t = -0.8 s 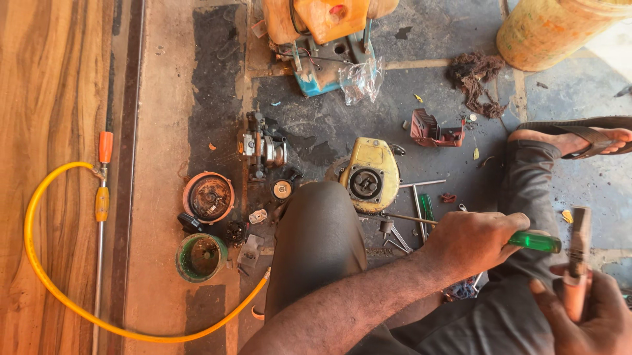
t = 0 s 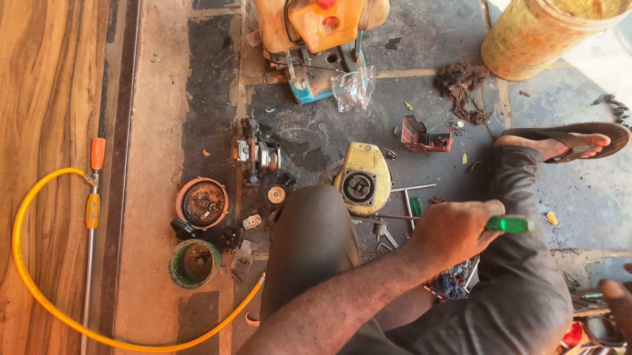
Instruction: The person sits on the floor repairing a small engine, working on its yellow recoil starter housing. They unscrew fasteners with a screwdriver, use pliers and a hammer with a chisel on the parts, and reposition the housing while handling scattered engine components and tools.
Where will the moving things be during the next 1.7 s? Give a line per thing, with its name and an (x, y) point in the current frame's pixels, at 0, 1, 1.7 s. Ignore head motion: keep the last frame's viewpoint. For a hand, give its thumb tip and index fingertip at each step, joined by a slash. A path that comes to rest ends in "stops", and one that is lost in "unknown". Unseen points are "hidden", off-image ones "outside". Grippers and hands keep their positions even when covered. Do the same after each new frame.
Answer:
small hammer with wooden handle: hidden (537, 262) (559, 272)
right hand: (559, 278)/(583, 268) (509, 284)/(539, 267) (518, 289)/(540, 276)

